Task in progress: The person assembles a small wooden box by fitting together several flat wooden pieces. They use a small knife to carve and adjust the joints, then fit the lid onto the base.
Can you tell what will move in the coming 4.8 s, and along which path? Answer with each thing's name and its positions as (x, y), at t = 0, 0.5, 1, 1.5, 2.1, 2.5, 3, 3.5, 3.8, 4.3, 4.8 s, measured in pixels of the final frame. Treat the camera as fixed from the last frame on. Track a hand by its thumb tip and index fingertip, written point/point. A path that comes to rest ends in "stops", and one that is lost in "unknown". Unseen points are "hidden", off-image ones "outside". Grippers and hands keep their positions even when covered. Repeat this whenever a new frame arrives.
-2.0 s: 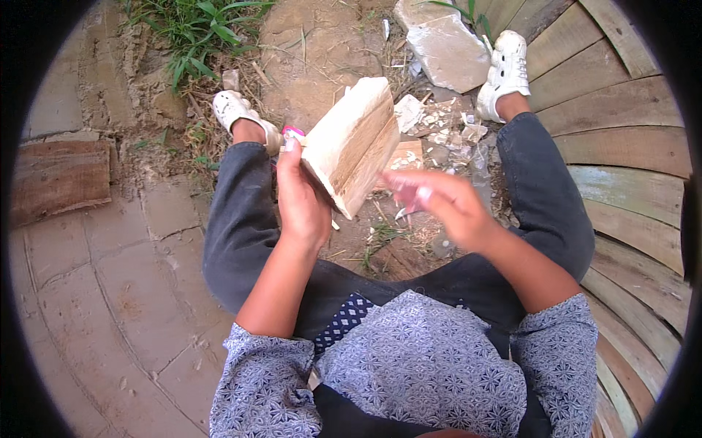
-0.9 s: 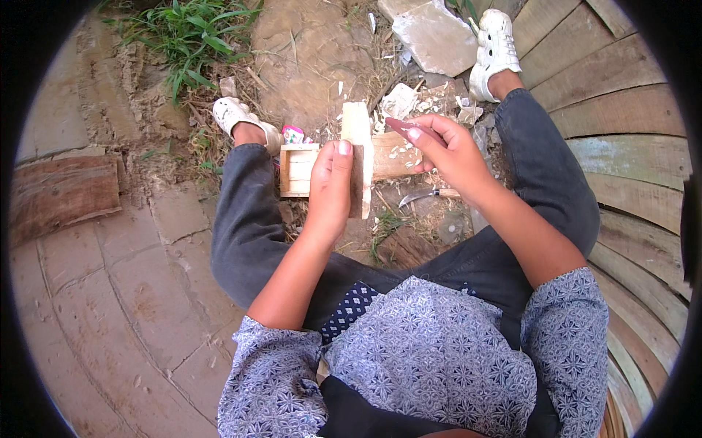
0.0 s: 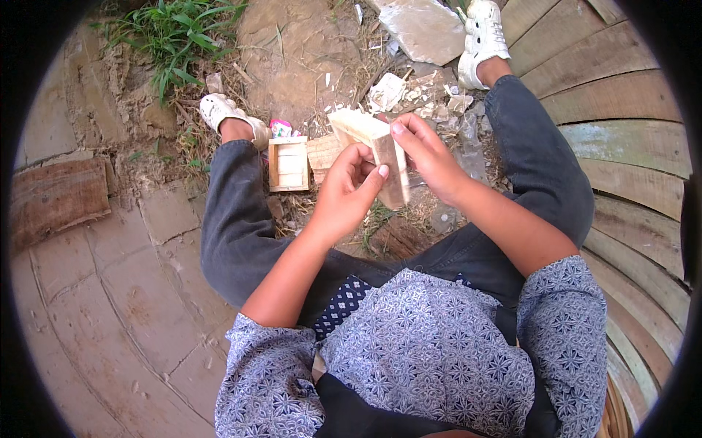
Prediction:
shallow wooden box half (larger lid): (371, 153) (378, 161) (355, 139) (357, 147) (346, 136) (333, 147) (342, 152) (363, 143) (377, 143) (357, 139) (359, 130)
small reddish-brown sandpaper piece: hidden hidden (417, 103) (403, 110) (387, 119) (428, 131) (431, 140) (416, 145) (405, 149) (382, 157) (402, 126)
left hand: (388, 169)/(385, 156) (416, 214)/(387, 133) (377, 174)/(345, 116) (375, 177)/(355, 124) (366, 169)/(336, 111) (364, 177)/(359, 135) (317, 156)/(305, 147) (335, 134)/(329, 115) (346, 131)/(330, 105) (359, 128)/(347, 120) (363, 131)/(350, 110)
right hand: (393, 125)/(387, 133) (411, 117)/(386, 123) (412, 103)/(403, 93) (390, 141)/(370, 111) (403, 126)/(387, 121) (429, 133)/(428, 133) (433, 126)/(429, 132) (382, 140)/(383, 131) (387, 131)/(378, 143) (368, 165)/(371, 127) (373, 133)/(378, 127)

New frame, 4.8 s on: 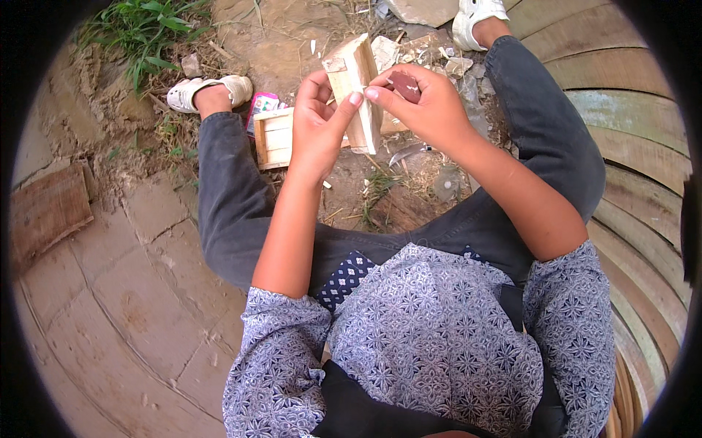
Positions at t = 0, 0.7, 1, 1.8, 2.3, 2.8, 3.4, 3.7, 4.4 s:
shallow wooden box half (larger lid): (354, 92) (366, 100) (363, 108) (375, 135) (368, 133) (340, 128) (329, 118) (331, 122) (322, 126)
small reddish-brown sandpaper piece: (404, 87) (415, 71) (416, 66) (386, 74) (366, 81) (392, 85) (370, 80) hidden hidden
left hand: (359, 93)/(342, 71) (335, 86)/(338, 76) (332, 89)/(347, 85) (351, 96)/(367, 97) (347, 96)/(361, 96) (317, 95)/(335, 93) (296, 108)/(315, 98) (290, 95)/(309, 98) (302, 109)/(302, 109)
right hand: (372, 95)/(376, 88) (382, 75)/(381, 69) (410, 68)/(404, 55) (380, 98)/(367, 78) (378, 108)/(369, 81) (396, 90)/(388, 84) (377, 84)/(367, 73) (323, 94)/(314, 83) (322, 99)/(323, 85)

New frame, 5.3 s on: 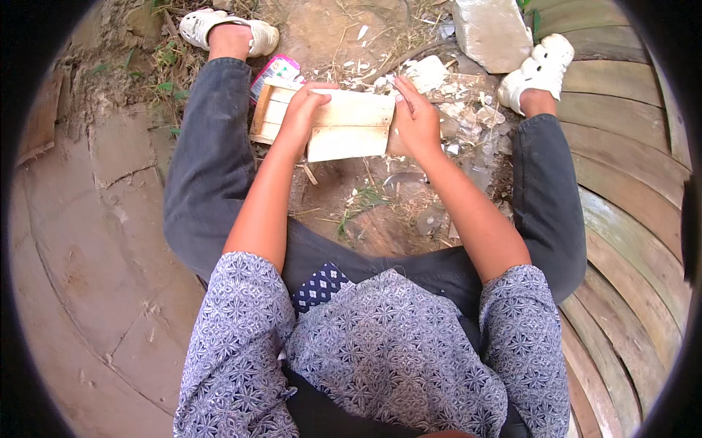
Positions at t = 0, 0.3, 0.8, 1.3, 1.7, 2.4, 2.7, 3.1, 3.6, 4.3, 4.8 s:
shallow wooden box half (larger lid): (351, 125) (358, 114) (359, 116) (352, 120) (357, 115) (377, 113) (350, 119) (341, 122) (351, 134) (356, 128) (353, 124)
small reddish-brown sandpaper piece: (395, 87) hidden hidden hidden hidden hidden hidden hidden (416, 139) (401, 128) (390, 120)
left hand: (325, 92)/(331, 86) (335, 81)/(323, 84) (339, 81)/(326, 89) (339, 77)/(324, 86) (342, 76)/(334, 83) (316, 63)/(371, 61) (287, 65)/(355, 59) (298, 58)/(344, 58) (319, 69)/(360, 75) (321, 64)/(359, 71) (321, 53)/(354, 69)
right hand: (399, 100)/(396, 81) (389, 111)/(396, 89) (374, 86)/(378, 72) (376, 99)/(377, 80) (375, 97)/(379, 79) (408, 100)/(396, 93) (398, 131)/(399, 99) (396, 136)/(397, 101) (396, 125)/(409, 117) (400, 127)/(402, 99) (402, 139)/(392, 106)

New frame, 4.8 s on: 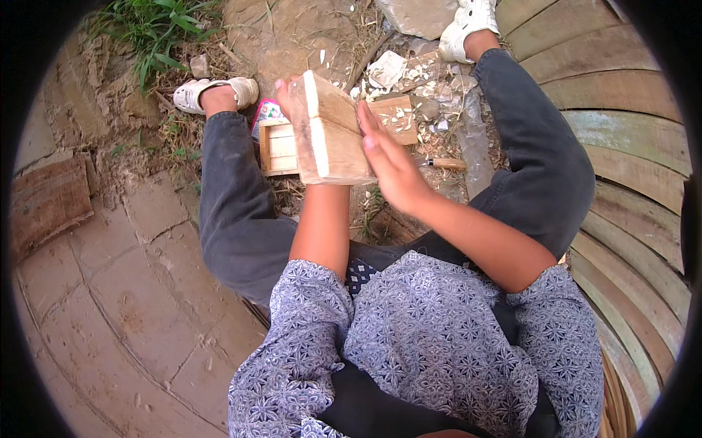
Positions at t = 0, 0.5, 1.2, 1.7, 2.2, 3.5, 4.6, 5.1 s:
shallow wooden box half (larger lid): (332, 131) (356, 136) (342, 132) (350, 132) (310, 140) (386, 101) (364, 84) (352, 77)
small reddish-brown sandpaper piece: (360, 117) (365, 111) (370, 103) (369, 94) hidden (399, 13) (387, 84) hidden
left hand: (285, 86)/(316, 89) (300, 82)/(326, 95) (290, 84)/(327, 79) (288, 86)/(322, 85) (280, 85)/(288, 94) (350, 64)/(377, 78) (366, 78)/(356, 70) (364, 118)/(359, 99)
right hand: (373, 128)/(360, 106) (379, 107)/(367, 93) (380, 119)/(368, 107) (378, 110)/(370, 98) (403, 92)/(378, 90) (395, 21)/(382, 1) (398, 87)/(389, 62) (418, 39)/(390, 56)

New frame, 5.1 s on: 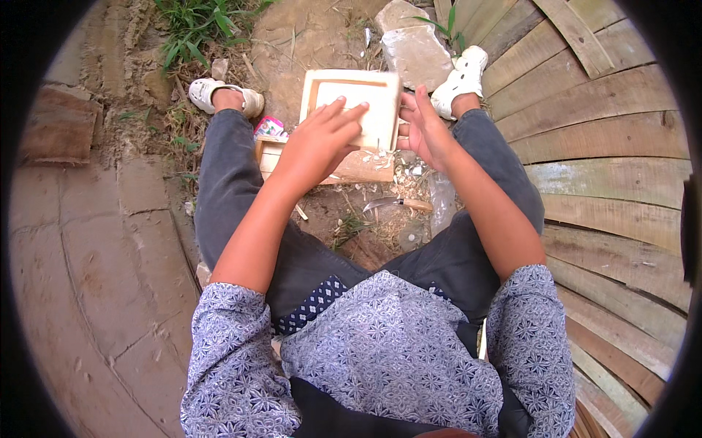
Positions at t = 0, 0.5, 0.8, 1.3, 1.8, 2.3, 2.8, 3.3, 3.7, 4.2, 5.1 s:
shallow wooden box half (larger lid): (350, 111) (382, 113) (382, 126) (346, 139) (356, 131) (342, 156) (362, 147) (363, 152) (363, 152) (363, 152) (363, 160)
small curved knife with wooden handle: (399, 203) (399, 203) (399, 203) (399, 203) (399, 203) (399, 203) (398, 202) (397, 201) (402, 205) (403, 201) (406, 189)
left hand: (354, 145)/(354, 128) (322, 112)/(334, 100) (314, 157)/(327, 122) (259, 160)/(282, 123) (321, 134)/(289, 94) (314, 150)/(297, 128) (363, 190)/(354, 158) (359, 197)/(357, 175) (357, 192)/(356, 171) (347, 186)/(350, 172) (346, 189)/(331, 172)
right hand: (411, 88)/(385, 99) (423, 113)/(417, 91) (454, 117)/(436, 84) (428, 124)/(410, 81) (431, 136)/(427, 87) (390, 135)/(385, 116) (384, 161)/(388, 163) (398, 209)/(406, 200) (411, 212)/(415, 199) (437, 197)/(441, 196) (413, 197)/(403, 190)

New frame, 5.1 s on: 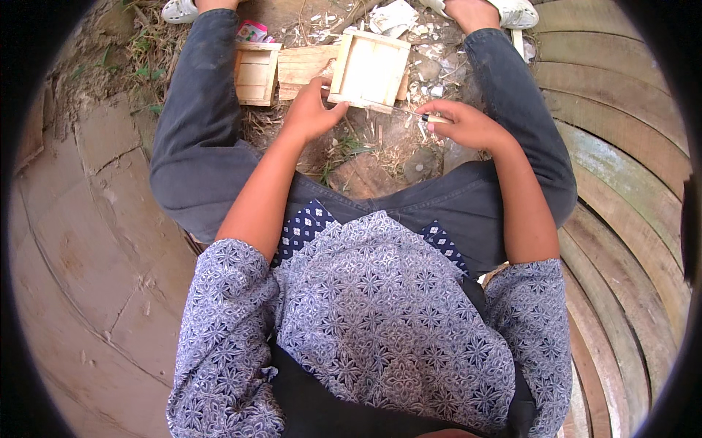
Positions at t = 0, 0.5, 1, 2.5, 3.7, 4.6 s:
shallow wooden box half (larger lid): (370, 70) (368, 71) (364, 53) (400, 67) (408, 68) (399, 55)
shallow wooden box half (smaller base): (256, 73) (256, 73) (256, 73) (333, 61) (343, 65) (366, 64)
small curved knife with wooden handle: (422, 116) (414, 94) (428, 82) (442, 92) (442, 93) (421, 87)
left hand: (346, 103)/(327, 82) (349, 99)/(330, 85) (330, 71)/(328, 67) (354, 86)/(342, 78) (326, 67)/(312, 62) (374, 71)/(354, 52)
right hand: (430, 125)/(417, 113) (418, 106)/(415, 97) (420, 98)/(427, 97) (416, 83)/(424, 79) (426, 87)/(438, 84) (388, 88)/(415, 71)

